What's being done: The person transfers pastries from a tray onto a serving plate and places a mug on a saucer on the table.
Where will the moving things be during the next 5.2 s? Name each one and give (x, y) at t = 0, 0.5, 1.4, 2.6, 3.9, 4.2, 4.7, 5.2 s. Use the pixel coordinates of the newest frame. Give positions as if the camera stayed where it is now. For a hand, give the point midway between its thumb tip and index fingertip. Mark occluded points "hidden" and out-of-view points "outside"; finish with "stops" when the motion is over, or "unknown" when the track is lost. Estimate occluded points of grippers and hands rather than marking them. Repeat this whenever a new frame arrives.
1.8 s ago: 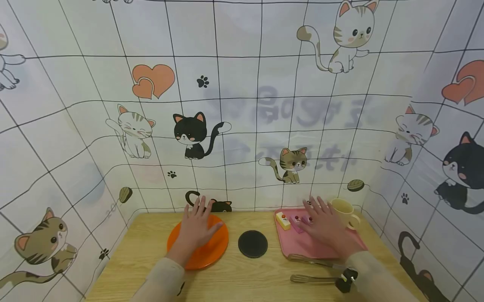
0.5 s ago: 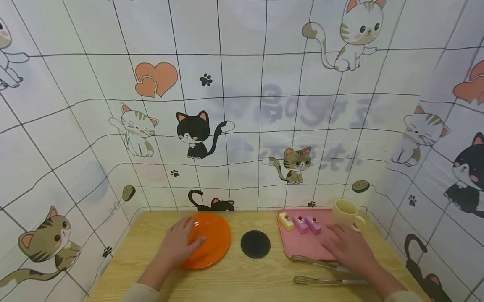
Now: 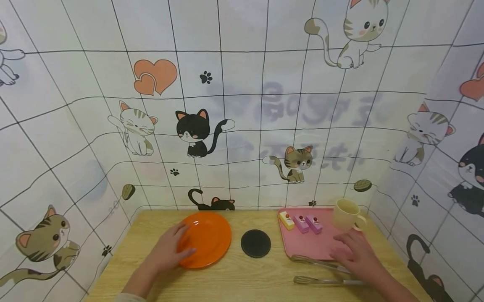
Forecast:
metal serving tongs: (330, 273) (330, 273) (330, 273) (333, 272) (327, 248) (325, 243) (319, 240) (314, 237)
left hand: (196, 237) (190, 243) (187, 249) stops
right hand: (334, 246) (340, 261) (351, 276) (355, 276) (348, 264) (345, 260) (337, 254) (329, 251)

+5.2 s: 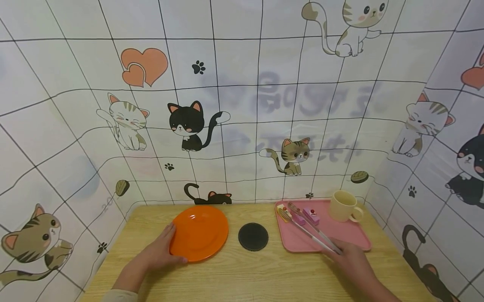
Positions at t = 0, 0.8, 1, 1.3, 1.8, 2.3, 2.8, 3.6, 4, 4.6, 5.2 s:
metal serving tongs: (311, 231) (308, 231) (308, 232) (309, 231) (309, 229) (297, 228) (282, 225) (260, 223) (249, 222) (239, 221) (229, 223)
yellow cake slice: (284, 211) (284, 211) (284, 211) (285, 211) (283, 209) (271, 207) (257, 208) (235, 207) (224, 208) (214, 209) (206, 214)
right hand: (326, 244) (321, 246) (322, 247) (323, 247) (322, 246) (310, 244) (296, 241) (277, 239) (268, 239) (255, 236) (247, 239)

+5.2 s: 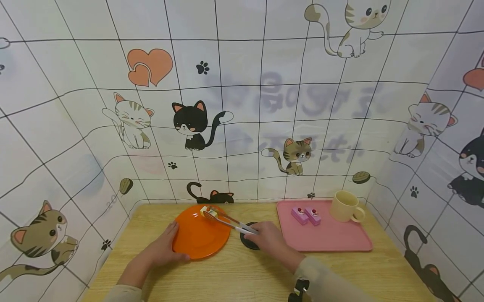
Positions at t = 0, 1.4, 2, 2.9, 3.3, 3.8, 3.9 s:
metal serving tongs: (231, 222) (228, 224) (234, 223) (266, 222) (283, 222) (304, 223) (306, 223)
right hand: (249, 237) (246, 239) (250, 237) (281, 235) (298, 236) (317, 237) (318, 237)

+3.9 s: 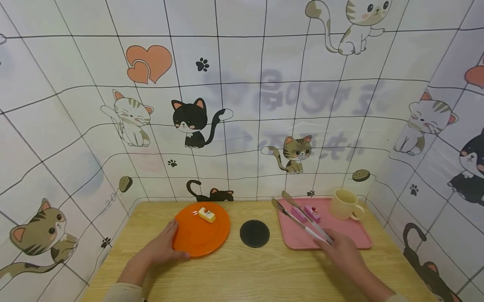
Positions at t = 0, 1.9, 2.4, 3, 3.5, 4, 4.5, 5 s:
metal serving tongs: (306, 221) (321, 232) (321, 232) (321, 232) (319, 229) (311, 227) (297, 225) (286, 224)
pink cake slice: (299, 214) (299, 214) (299, 214) (300, 212) (298, 208) (289, 207) (274, 205) (263, 205)
right hand: (318, 235) (335, 250) (336, 251) (337, 250) (333, 247) (326, 244) (313, 243) (301, 239)

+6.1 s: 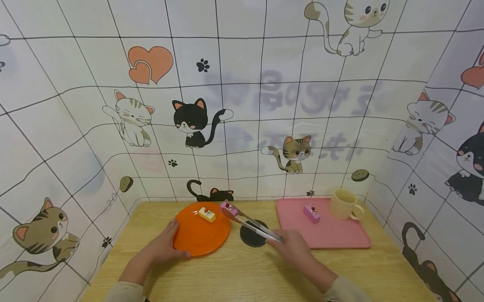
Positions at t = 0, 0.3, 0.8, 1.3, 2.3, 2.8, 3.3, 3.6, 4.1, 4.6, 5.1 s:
metal serving tongs: (254, 225) (246, 226) (237, 226) (227, 226) (217, 227) (215, 227) (215, 228) (214, 227) (215, 227) (216, 227) (222, 227)
pink cake slice: (230, 210) (223, 212) (213, 212) (203, 214) (195, 217) stops
right hand: (269, 239) (264, 242) (255, 242) (246, 243) (232, 240) (231, 240) (230, 241) (231, 241) (231, 240) (231, 239) (237, 239)

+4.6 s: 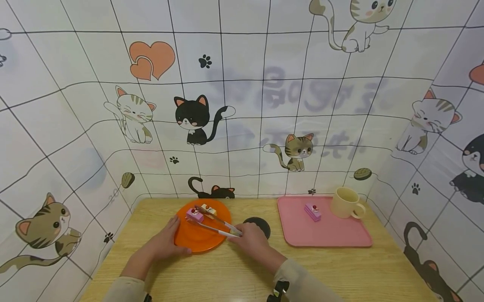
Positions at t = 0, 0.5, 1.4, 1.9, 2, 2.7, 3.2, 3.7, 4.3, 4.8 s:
metal serving tongs: (217, 224) (223, 224) (240, 230) (260, 231) (265, 230) (290, 227) (304, 226) (320, 223) (330, 224) (334, 225)
right hand: (232, 236) (238, 236) (259, 242) (278, 243) (282, 243) (306, 240) (318, 240) (334, 235) (345, 237) (349, 239)

